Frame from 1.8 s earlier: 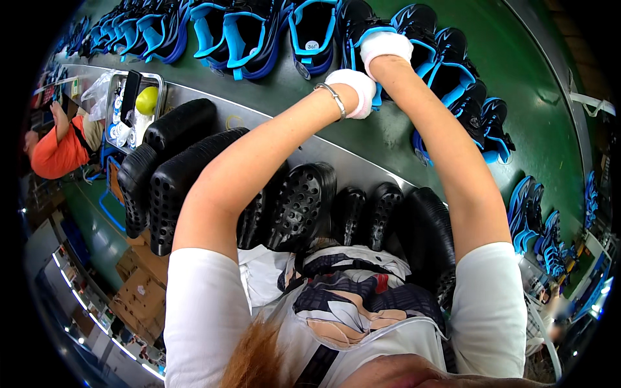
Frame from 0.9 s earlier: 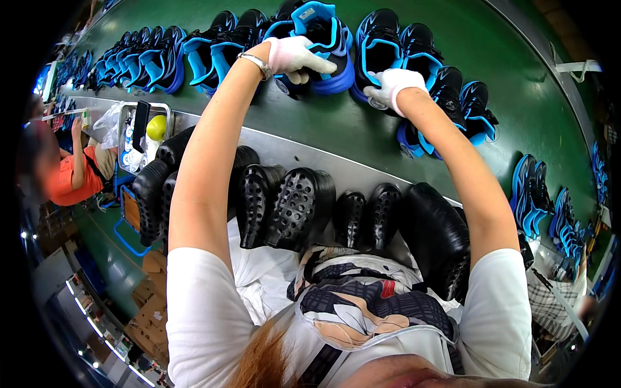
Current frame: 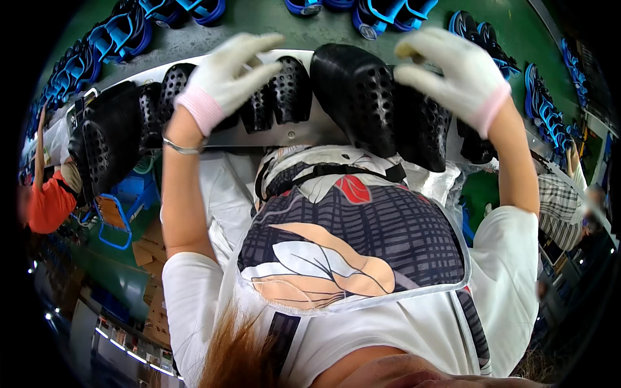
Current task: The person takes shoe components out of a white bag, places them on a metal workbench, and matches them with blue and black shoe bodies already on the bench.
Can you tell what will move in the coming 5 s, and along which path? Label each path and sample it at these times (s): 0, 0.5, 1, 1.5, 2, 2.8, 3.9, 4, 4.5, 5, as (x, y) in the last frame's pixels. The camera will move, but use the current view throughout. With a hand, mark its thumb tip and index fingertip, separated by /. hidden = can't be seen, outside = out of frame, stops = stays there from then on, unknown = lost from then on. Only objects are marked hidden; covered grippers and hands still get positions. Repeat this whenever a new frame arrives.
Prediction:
black and blue sneaker: (304, 6) (304, 6) (304, 6) (304, 6) (304, 6) outside outside outside outside outside
black perforated shoe insert: (367, 102) (327, 78) (278, 106) (251, 40) outside hidden hidden hidden hidden hidden
black perforated shoe insert: hidden hidden hidden hidden (418, 111) (418, 111) (418, 111) (418, 111) (384, 90) (391, 88)
left hand: (269, 66)/(278, 40) (277, 109)/(277, 88) (233, 59)/(288, 44) outside outside outside (257, 2)/outside (252, 3)/outside (280, 58)/(282, 43) (301, 61)/(307, 34)
right hand: (400, 76)/(404, 51) (353, 137)/(354, 110) (341, 164)/(347, 126) (281, 64)/(312, 45) outside outside outside (419, 29)/(414, 21) (403, 145)/(414, 103) (408, 151)/(424, 102)

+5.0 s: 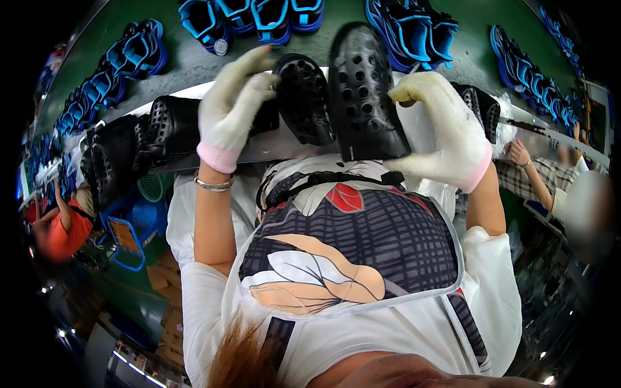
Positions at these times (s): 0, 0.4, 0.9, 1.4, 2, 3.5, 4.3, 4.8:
black and blue sneaker: (237, 14) (237, 14) (237, 14) outside (266, 4) (217, 34) stops
black and blue sneaker: (272, 19) (272, 19) (272, 19) (272, 19) (272, 19) (311, 17) (314, 40) (314, 40)
black perforated shoe insert: (365, 93) (262, 77) (250, 16) outside hidden hidden hidden hidden
left hand: (263, 80)/(269, 54) (235, 70)/(268, 48) (232, 17)/(251, 14) (281, 26)/(276, 24) (279, 46)/(274, 41) outside/(280, 0) (289, 85)/(286, 71) (293, 94)/(290, 82)
right hand: (389, 156)/(393, 97) (300, 119)/(294, 59) (254, 26)/(288, 24) outside (264, 15)/(274, 15) (333, 45)/(345, 37) (373, 150)/(373, 112) (364, 142)/(360, 104)

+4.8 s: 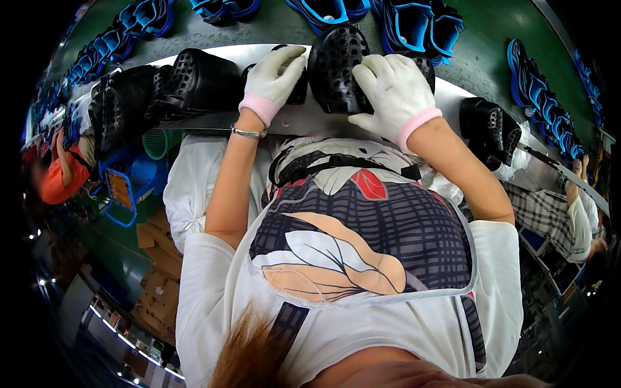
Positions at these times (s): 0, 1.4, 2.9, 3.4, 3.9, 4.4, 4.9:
black and blue sneaker: (318, 13) (318, 13) (299, 6) (267, 4) (253, 8) stops
black perforated shoe insert: (340, 68) (284, 9) hidden hidden hidden hidden hidden
black perforated shoe insert: hidden hidden hidden (425, 98) (410, 95) (411, 91) (308, 59)
left hand: (299, 61)/(298, 50) outside (325, 41)/(323, 37) (266, 25)/(272, 14) (306, 65)/(309, 44) (291, 50)/(300, 39) (286, 37)/(313, 33)
right hand: (360, 114)/(360, 75) (298, 30)/(324, 5) (304, 10)/(309, 11) (419, 31)/(419, 21) (413, 146)/(429, 100) (419, 152)/(438, 99) (324, 91)/(339, 47)

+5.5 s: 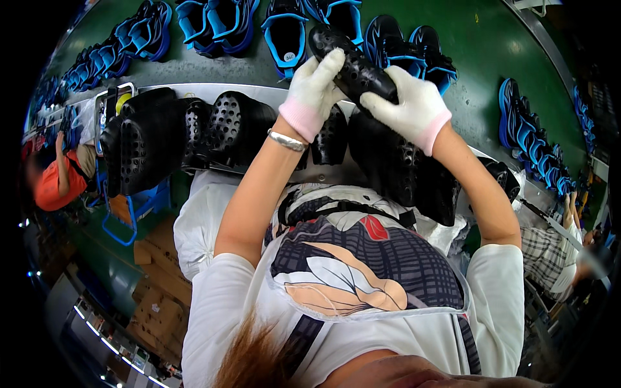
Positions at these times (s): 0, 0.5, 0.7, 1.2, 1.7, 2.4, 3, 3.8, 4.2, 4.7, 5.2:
black and blue sneaker: (285, 39) (285, 39) (285, 39) (285, 39) (273, 37) (240, 44) stops
black and blue sneaker: (341, 19) (336, 17) (329, 17) (332, 7) (316, 27) (273, 33) stops
black and blue sneaker: (390, 48) (390, 48) (390, 48) (390, 48) (365, 65) (354, 57) (354, 57) (354, 57) (339, 46) (347, 42) (344, 43)
black and blue sneaker: (433, 59) (433, 59) (433, 59) (433, 59) (410, 72) (393, 45) stops
black perforated shoe insert: (353, 68) (351, 22) hidden hidden hidden hidden hidden hidden hidden hidden hidden
black perforated shoe insert: hidden (399, 164) (399, 164) (399, 164) (399, 164) (399, 164) (391, 162) (352, 139) (357, 78) hidden hidden
left hand: (335, 50)/(351, 50) (362, 65)/(352, 44) (359, 61)/(348, 54) (355, 51)/(349, 50) (318, 73)/(318, 64) (339, 152)/(339, 134) (349, 157)/(342, 136) (323, 82)/(330, 76) (346, 99)/(341, 80) (353, 101)/(356, 95) (347, 95)/(348, 90)
right hand: (364, 98)/(387, 91) (351, 27)/(374, 25) (325, 22)/(337, 22) (338, 24)/(338, 23) (373, 60)/(373, 49) (410, 206)/(418, 173) (406, 196)/(411, 164) (358, 159)/(373, 136) (366, 82)/(389, 82) (348, 54)/(361, 55) (347, 51)/(351, 51)

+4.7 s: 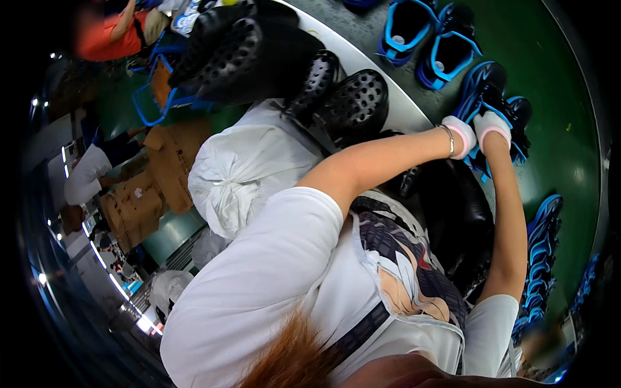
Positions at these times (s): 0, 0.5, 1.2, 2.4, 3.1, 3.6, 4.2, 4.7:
black and blue sneaker: (480, 101) (475, 98) (465, 96) (451, 78) (451, 78) (451, 78) (451, 78) (451, 60)
black and blue sneaker: (515, 128) (515, 128) (515, 128) (515, 128) (487, 100) (483, 100) (478, 90) (474, 83)
black and blue sneaker: hidden hidden hidden hidden (543, 219) (543, 219) (543, 219) (555, 209)
black perforated shoe insert: (477, 259) (477, 259) (477, 259) (459, 199) (486, 139) (481, 109) hidden hidden
left hand: (455, 152)/(458, 147) (453, 143)/(453, 138) (462, 144)/(475, 122) (461, 219)/(474, 208) (467, 151)/(475, 132) (471, 140)/(469, 130) (460, 135)/(456, 128) (458, 126)/(456, 109)
right hand: (478, 115)/(484, 121) (476, 109)/(476, 110) (494, 289)/(502, 276) (454, 257)/(480, 231) (498, 158)/(501, 169) (486, 109)/(489, 119) (469, 86)/(469, 92) (546, 196)/(545, 199)

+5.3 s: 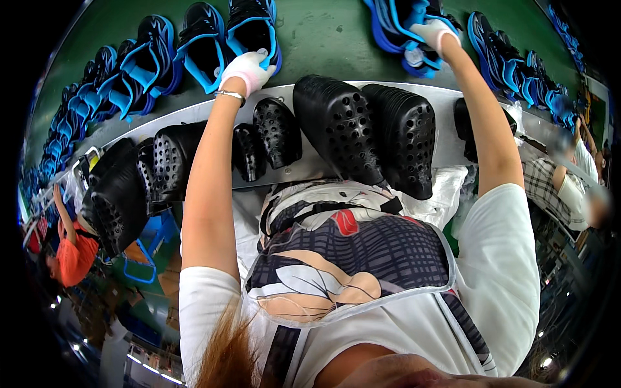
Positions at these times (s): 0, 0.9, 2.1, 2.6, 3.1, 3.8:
black and blue sneaker: (252, 34) (226, 43) stops
black and blue sneaker: (390, 25) (314, 19) stops
black and blue sneaker: (424, 39) (367, 27) stops
left hand: (275, 67)/(264, 57) (195, 55)/(179, 18) unknown

